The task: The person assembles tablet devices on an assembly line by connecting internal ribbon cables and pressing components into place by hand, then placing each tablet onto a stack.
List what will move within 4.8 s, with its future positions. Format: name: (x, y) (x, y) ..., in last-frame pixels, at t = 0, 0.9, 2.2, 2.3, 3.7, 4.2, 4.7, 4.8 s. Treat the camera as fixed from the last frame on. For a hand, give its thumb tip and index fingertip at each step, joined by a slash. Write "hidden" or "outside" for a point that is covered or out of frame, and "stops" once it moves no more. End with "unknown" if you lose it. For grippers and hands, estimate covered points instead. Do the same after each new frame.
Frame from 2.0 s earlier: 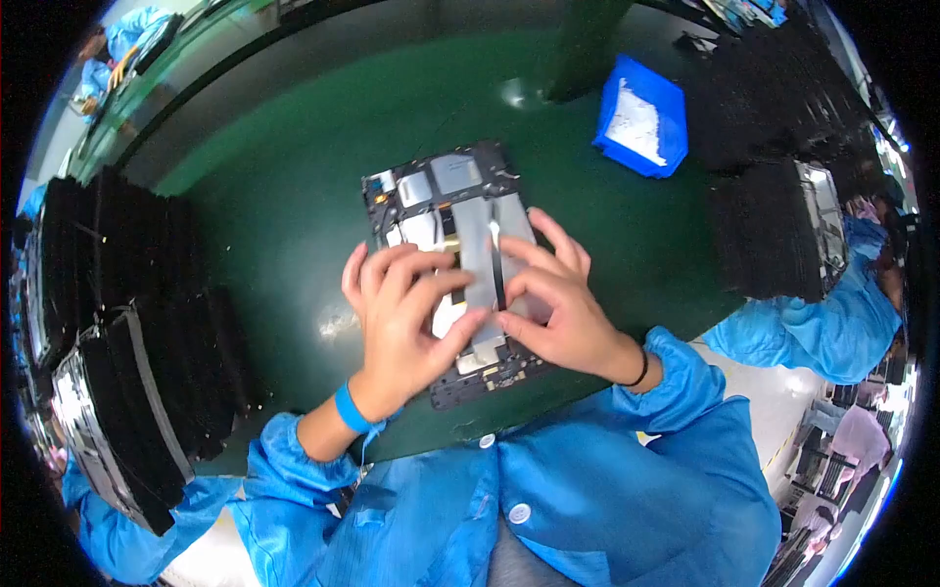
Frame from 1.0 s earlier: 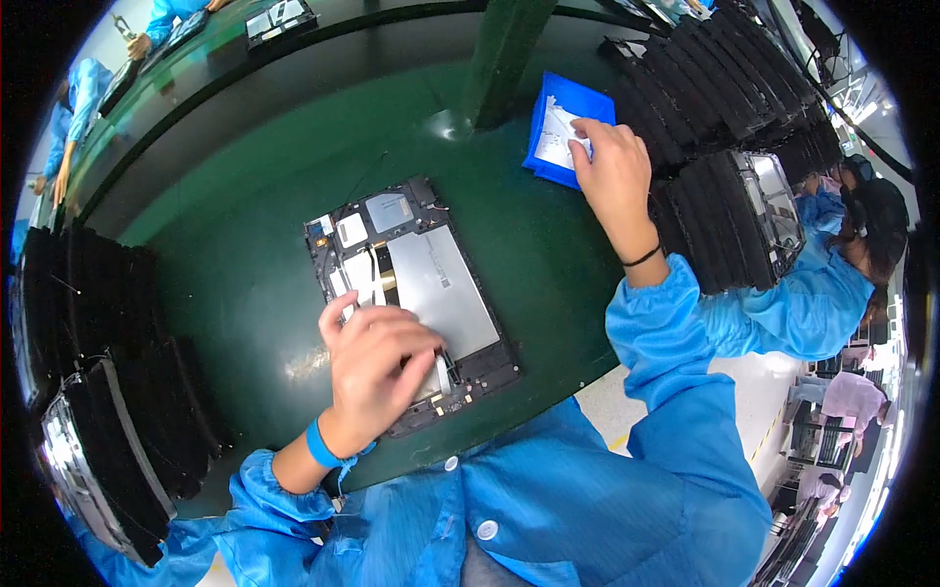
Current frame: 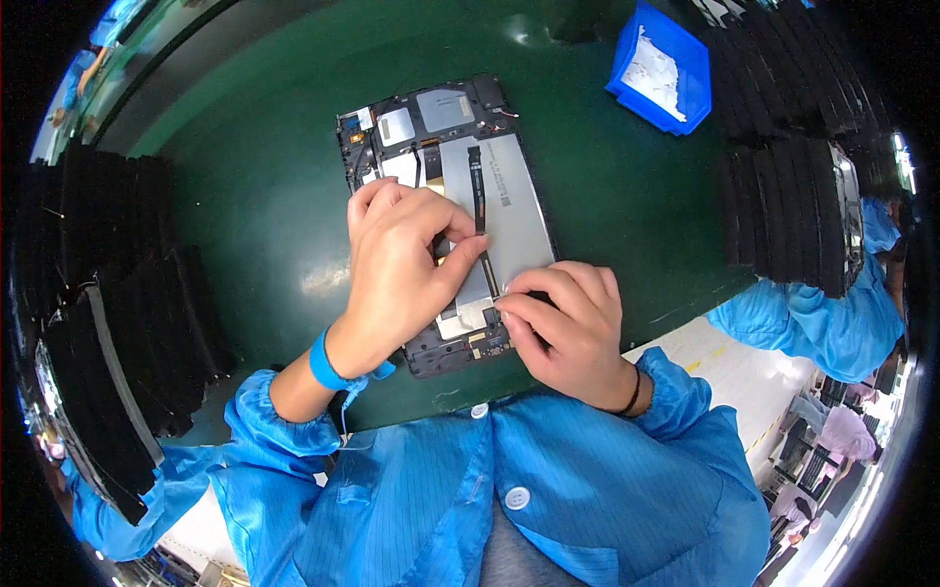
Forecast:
opened tablet with ribbon cables: (444, 220) (444, 220) (479, 258) (464, 258) (65, 439) stops
left hand: (473, 247)/(460, 245) (473, 244)/(460, 242) (421, 250)/(391, 160) (413, 247)/(389, 156) (364, 182)/(389, 181) (391, 160)/(407, 156) (392, 177)/(398, 160) (391, 187)/(401, 168)
right hand: (514, 317)/(511, 304) (514, 321)/(510, 306) (591, 113)/(576, 75) (582, 114)/(552, 81) unknown

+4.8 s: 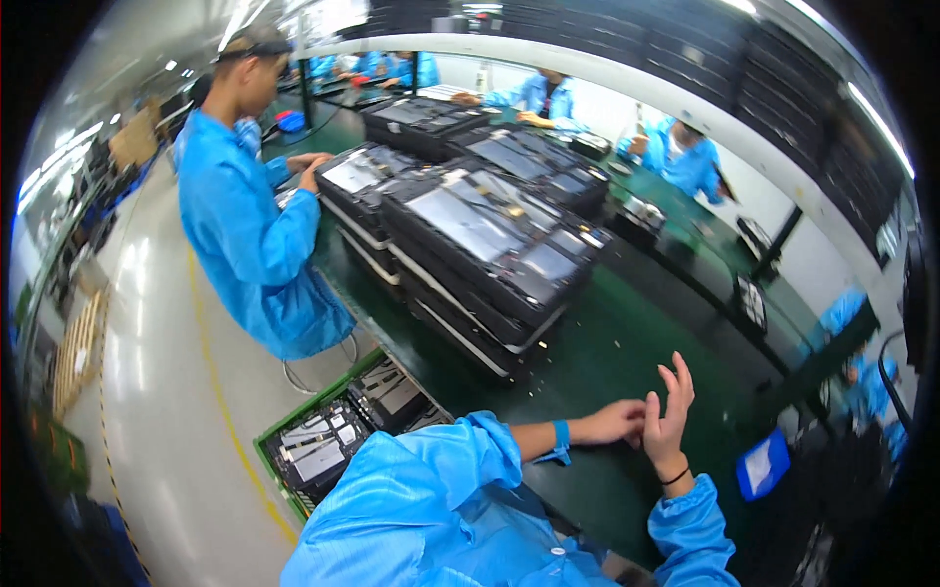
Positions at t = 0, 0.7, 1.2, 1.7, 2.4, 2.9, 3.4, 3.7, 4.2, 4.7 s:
opened tablet with ribbon cables: hidden (757, 403) (757, 403) (757, 403) (757, 403) (757, 403) (757, 403) (757, 403) (724, 390) (733, 392)
left hand: (649, 422)/(655, 420) (635, 429)/(640, 427) (639, 448)/(653, 434) (640, 461)/(658, 450) (618, 531)/(637, 528) (629, 521)/(635, 516) (631, 513)/(642, 508) (631, 513)/(640, 512) stops
right hand: (652, 397)/(663, 370) (637, 476)/(644, 456) (634, 486)/(641, 466) (643, 483)/(643, 474) (599, 351)/(593, 342) (573, 286)/(574, 288) (570, 276)/(571, 275) (626, 291)/(622, 286) (743, 358)/(742, 359) (750, 364)/(748, 364)

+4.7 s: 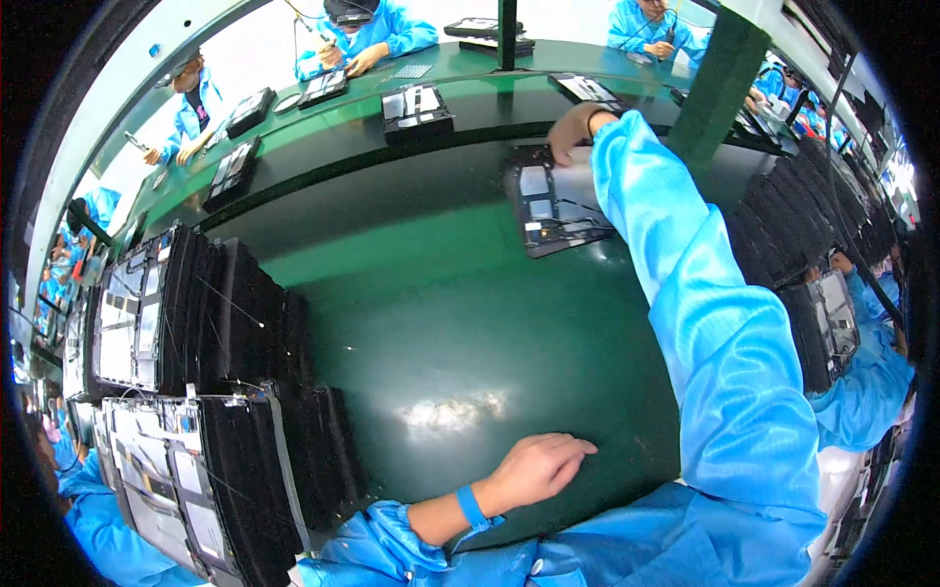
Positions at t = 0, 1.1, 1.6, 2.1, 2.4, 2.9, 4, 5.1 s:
opened tablet with ribbon cables: (576, 200) (542, 380) (548, 389) (546, 380) (542, 381) (547, 387) (543, 389) (555, 388)
left hand: (580, 459)/(590, 450) (525, 471)/(477, 421) (545, 469)/(532, 427) (547, 477)/(555, 472) (544, 478)/(552, 470) (551, 469)/(555, 466) (537, 399)/(531, 369) (584, 477)/(597, 470)
right hand: (569, 165)/(566, 164) (595, 359)/(593, 322) (608, 399)/(599, 366) (571, 462)/(565, 446) (571, 471)/(565, 450) (610, 370)/(611, 362) (584, 448)/(564, 419) (605, 445)/(596, 441)

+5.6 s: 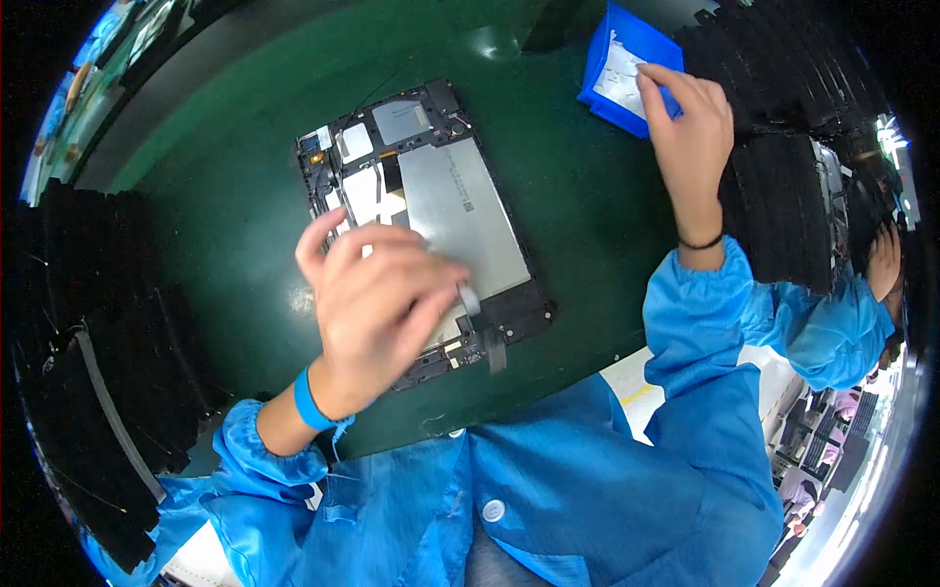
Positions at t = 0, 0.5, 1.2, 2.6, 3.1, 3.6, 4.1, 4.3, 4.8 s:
opened tablet with ribbon cables: (419, 227) (408, 233) (404, 233) (409, 234) (424, 233) (442, 249) (438, 208) (319, 107) (212, 181)
left hand: (449, 290)/(455, 280) (439, 240)/(426, 242) (433, 242)/(415, 245) (440, 247)/(423, 247) (384, 283)/(326, 231) (400, 273)/(372, 172) (300, 200)/(357, 171) (339, 208)/(371, 196) (345, 224)/(362, 222)
right hand: (644, 87)/(647, 73) (495, 327)/(483, 311) (489, 324)/(479, 313) (484, 359)/(473, 315) (505, 230)/(520, 149) (540, 119)/(522, 84) (563, 75)/(521, 51) (483, 39)/(459, 33) (280, 132)/(280, 115)

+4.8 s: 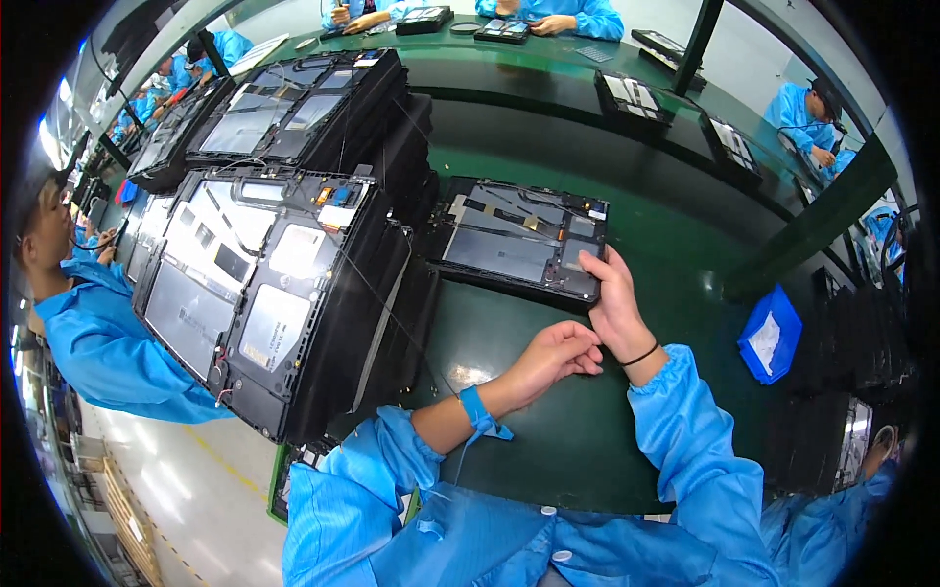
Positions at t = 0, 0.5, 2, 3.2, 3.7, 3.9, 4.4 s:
opened tablet with ribbon cables: (521, 239) (580, 237) (499, 230) (497, 233) (502, 225) (512, 225) (525, 230)
left hand: (590, 338)/(597, 343) (524, 286)/(509, 269) (596, 346)/(608, 336) (548, 306)/(513, 280) (562, 315)/(513, 277) (563, 320)/(522, 278) (557, 316)/(526, 278)
right hand: (585, 252)/(583, 239) (653, 258)/(645, 242) (571, 258)/(592, 230) (583, 210)/(591, 191) (573, 227)/(590, 199) (582, 232)/(599, 204) (600, 228)/(612, 208)

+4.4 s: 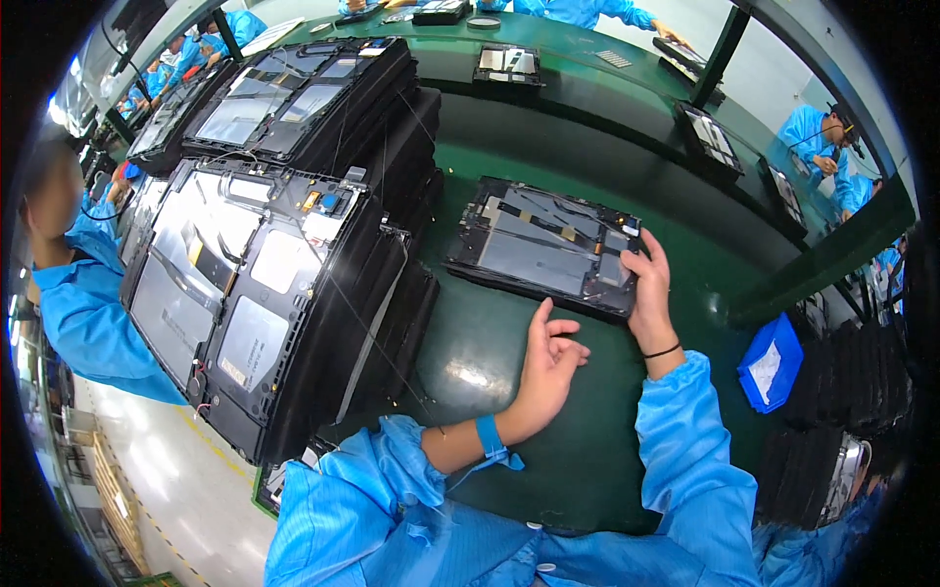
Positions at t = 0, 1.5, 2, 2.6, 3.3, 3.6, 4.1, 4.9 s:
opened tablet with ribbon cables: (549, 247) (537, 270) stops
left hand: (577, 344)/(548, 299) (589, 384)/(605, 380) (590, 381)/(602, 378) stops
right hand: (629, 252)/(642, 231) (446, 192)/(451, 191) (445, 193)/(447, 189) (431, 176)/(437, 174) (428, 173)/(432, 174) stops

